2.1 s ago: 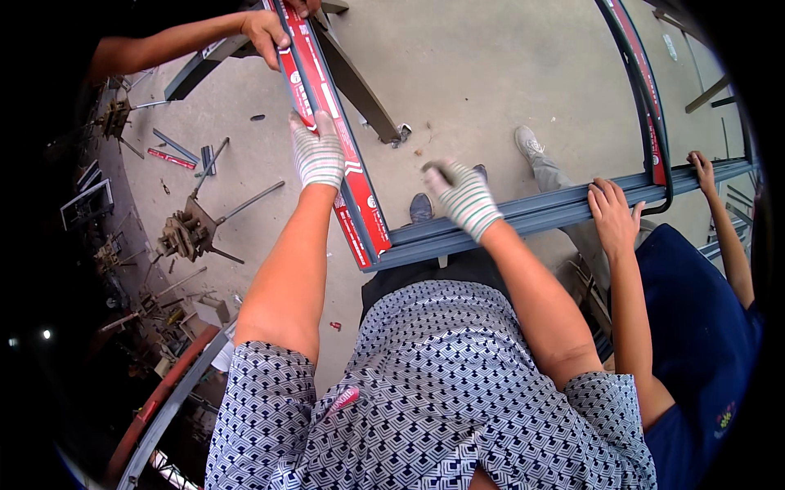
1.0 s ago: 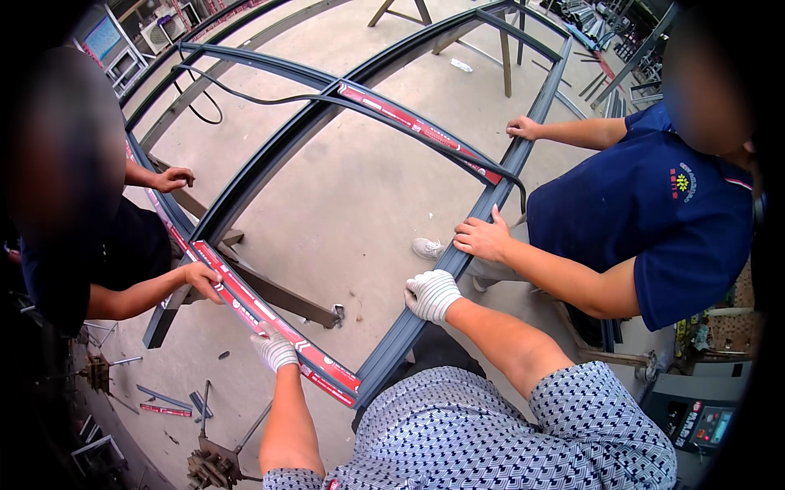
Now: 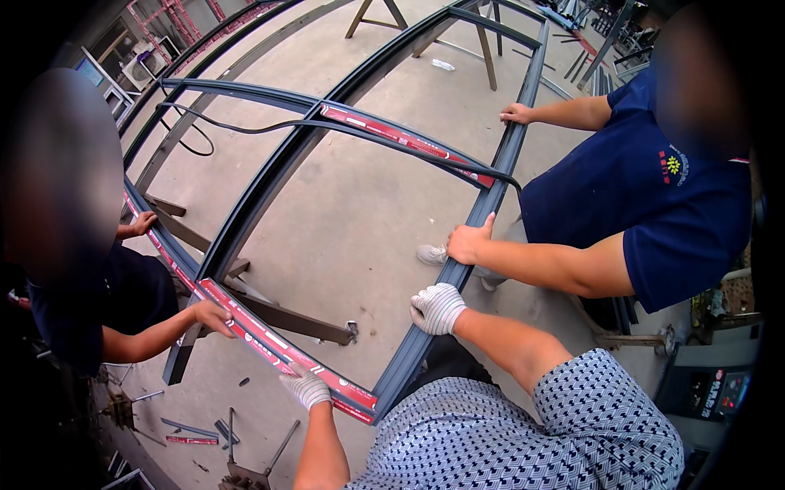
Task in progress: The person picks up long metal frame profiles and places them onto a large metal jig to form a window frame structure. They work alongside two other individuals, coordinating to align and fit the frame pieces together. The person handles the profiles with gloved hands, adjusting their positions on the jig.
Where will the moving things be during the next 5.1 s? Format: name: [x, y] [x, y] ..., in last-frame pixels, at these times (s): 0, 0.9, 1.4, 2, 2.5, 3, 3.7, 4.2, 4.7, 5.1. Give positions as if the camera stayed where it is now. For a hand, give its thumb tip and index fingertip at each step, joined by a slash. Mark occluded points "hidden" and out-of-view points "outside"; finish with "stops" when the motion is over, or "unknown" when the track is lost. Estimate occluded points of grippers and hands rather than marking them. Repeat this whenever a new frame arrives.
left hand: [290, 361]/[289, 368] [297, 357]/[291, 368] [300, 364]/[299, 370] [306, 361]/[304, 371] [318, 381]/[314, 378] outside [257, 465]/[265, 464] [227, 454]/[235, 454] [216, 440]/[224, 444] [217, 429]/[220, 442]
right hand: [417, 308]/[426, 308] [418, 310]/[427, 310] [420, 311]/[428, 310] [400, 343]/[404, 336] [339, 386]/[332, 345] [341, 373]/[342, 342] [377, 349]/[385, 323] [281, 356]/[306, 348] [184, 323]/[195, 342] [181, 326]/[198, 329]

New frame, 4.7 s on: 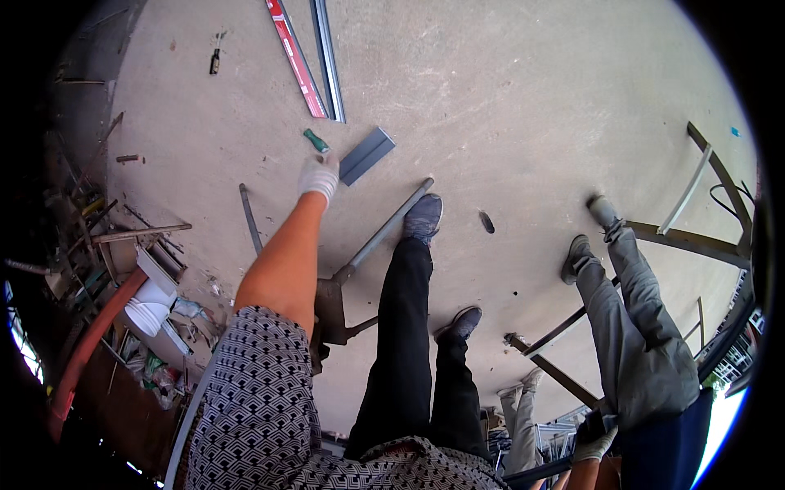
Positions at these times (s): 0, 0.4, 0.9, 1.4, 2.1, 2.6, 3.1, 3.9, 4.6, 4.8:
long red-taped metal profile: [292, 51] [292, 51] [297, 31] [297, 4] outside [529, 477] [498, 486] outside outside outside
long gray profile with red tape: [328, 51] [328, 51] [323, 34] outside outside outside outside [521, 443] [525, 430] [534, 431]
left hand: [337, 153]/[327, 161] [343, 103]/[307, 104] [332, 108]/[316, 111] [332, 96]/[319, 98] [463, 403]/[462, 392] [507, 466]/[505, 463] [514, 472]/[498, 479] [527, 426]/[515, 428] [527, 412]/[510, 410] [532, 412]/[517, 410]
right hand: [617, 427]/[599, 422] [612, 440]/[601, 435] [613, 439]/[602, 434] [603, 428]/[596, 418] [598, 399]/[586, 388] [498, 419]/[490, 408] [483, 441]/[483, 438] outside outside outside

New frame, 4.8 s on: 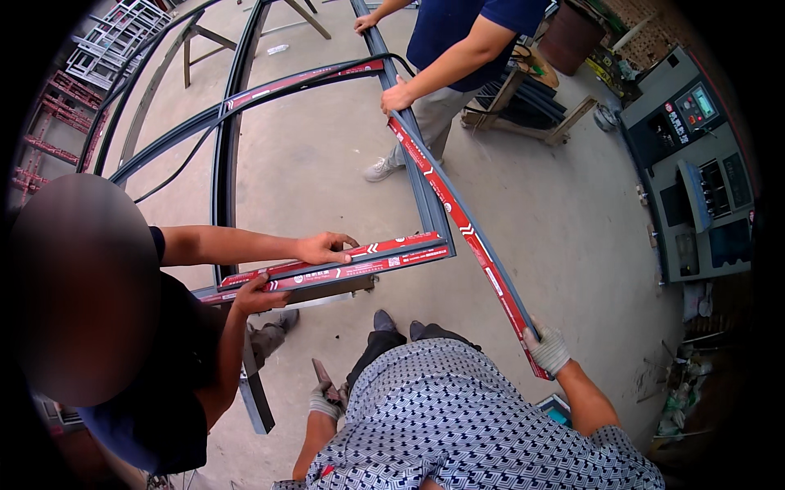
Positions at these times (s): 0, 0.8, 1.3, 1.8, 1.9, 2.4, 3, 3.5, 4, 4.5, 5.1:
long red-taped metal profile: [470, 233] [409, 173] [401, 176] [400, 165] [401, 163] [412, 163] [415, 170] [416, 158] [411, 157] [410, 158] [418, 193]
long gray profile with red tape: [325, 381] [315, 374] [318, 381] [317, 374] [317, 372] [317, 373] [319, 372] [318, 365] [319, 362] [319, 362] [318, 349]
left hand: [325, 381]/[340, 383] [317, 376]/[336, 380] [320, 385]/[334, 383] [320, 381]/[337, 381] [320, 380]/[337, 380] [322, 380]/[339, 381] [326, 382]/[342, 385] [332, 376]/[346, 378] [331, 373]/[346, 375] [329, 373]/[345, 375] [329, 363]/[339, 368]
right hand: [526, 332]/[527, 315] [439, 233]/[444, 225] [418, 227]/[429, 218] [420, 225]/[429, 216] [422, 224]/[431, 215] [432, 222]/[442, 214] [430, 216]/[442, 215] [429, 216]/[441, 221] [428, 217]/[441, 220] [427, 227]/[439, 225] [443, 250]/[447, 252]

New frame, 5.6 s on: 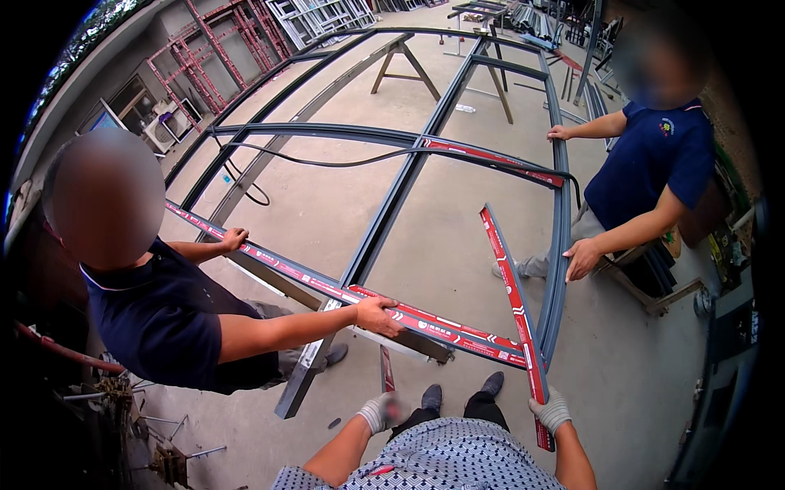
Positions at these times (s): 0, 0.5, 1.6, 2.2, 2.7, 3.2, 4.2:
long red-taped metal profile: [518, 312] [489, 316] [523, 346] [514, 351] [542, 362] [560, 392] [614, 403]
long gray profile with red tape: [388, 374] [423, 384] [547, 406] [568, 402] [578, 427] [578, 400] [614, 391]
left hand: [393, 394]/[402, 401] [441, 391]/[444, 397] [557, 406]/[563, 419] [593, 423]/[582, 439] [512, 350]/[506, 338] [499, 361]/[482, 338] [499, 341]/[496, 328]
right hand: [532, 400]/[538, 394] [530, 399]/[539, 391] [553, 400]/[551, 400] [567, 417]/[568, 409] [583, 450]/[585, 441] [584, 487]/[589, 469] [626, 459]/[630, 450]

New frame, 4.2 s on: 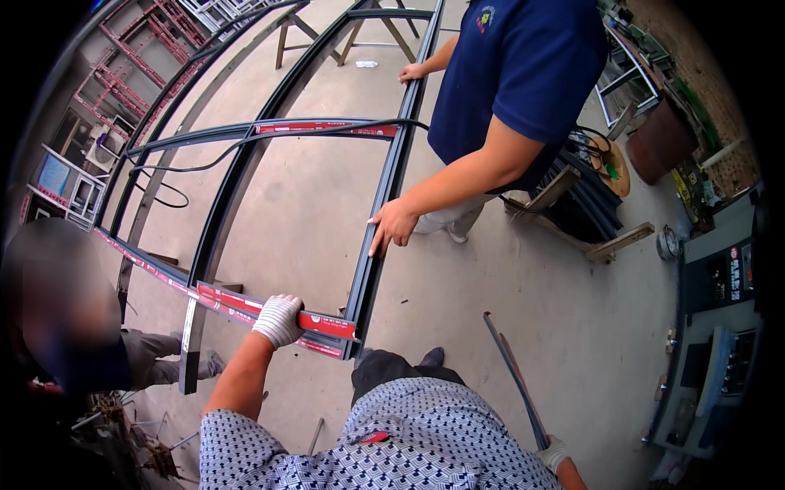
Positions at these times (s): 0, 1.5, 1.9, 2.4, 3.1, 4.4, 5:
long red-taped metal profile: [518, 382] hidden hidden hidden hidden [546, 301] [562, 289]
long gray profile with red tape: [518, 367] hidden hidden hidden hidden [548, 294] [566, 290]
short red-taped metal profile: [277, 312] [359, 164] [352, 159] [352, 158] [347, 163] [260, 274] [238, 296]
short red-taped metal profile: [326, 126] [326, 126] [326, 126] [326, 129] [327, 134] [261, 214] [220, 259]
left hand: [302, 324]/[297, 311] [357, 161]/[353, 158] [358, 141]/[352, 141] [357, 133]/[350, 136] [353, 136]/[348, 143] [282, 214]/[275, 219] [205, 234]/[193, 261]
right hand: [533, 454]/[542, 440] [372, 243]/[367, 275] [377, 265]/[375, 290] [378, 261]/[380, 268] [378, 257]/[375, 287] [559, 352]/[564, 345] [578, 337]/[579, 334]

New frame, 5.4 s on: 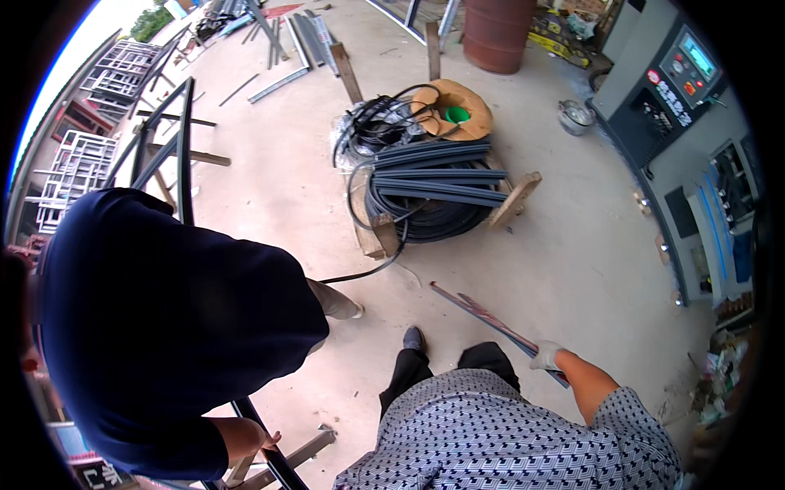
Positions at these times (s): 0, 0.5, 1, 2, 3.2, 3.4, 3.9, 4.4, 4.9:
long red-taped metal profile: [495, 326] [557, 295] [599, 260] [591, 142] [461, 39] [446, 28] [377, 28] [314, 42] [274, 55]
long gray profile with red tape: [500, 322] hidden hidden [592, 139] [461, 37] [445, 26] [374, 27] [315, 40] [276, 52]
short red-taped metal profile: outside outside [434, 318] [500, 64] [426, 17] [418, 12] [368, 21] [306, 33] [240, 48]
short red-taped metal profile: outside outside [369, 320] [462, 32] [390, 10] [380, 8] [335, 23] [281, 39] [226, 55]
left hand: outside outside [420, 278]/[387, 304] [506, 62]/[499, 68] [426, 15]/[422, 17] [420, 11]/[415, 13] [369, 18]/[365, 23] [312, 29]/[310, 35] [243, 46]/[242, 49]
right hand: [532, 368]/[538, 357] [581, 330]/[583, 321] [616, 298]/[617, 293] [617, 167]/[616, 168] [506, 36]/[502, 36] [481, 20]/[477, 20] [415, 8]/[408, 11] [347, 19]/[342, 24] [301, 35]/[299, 37]

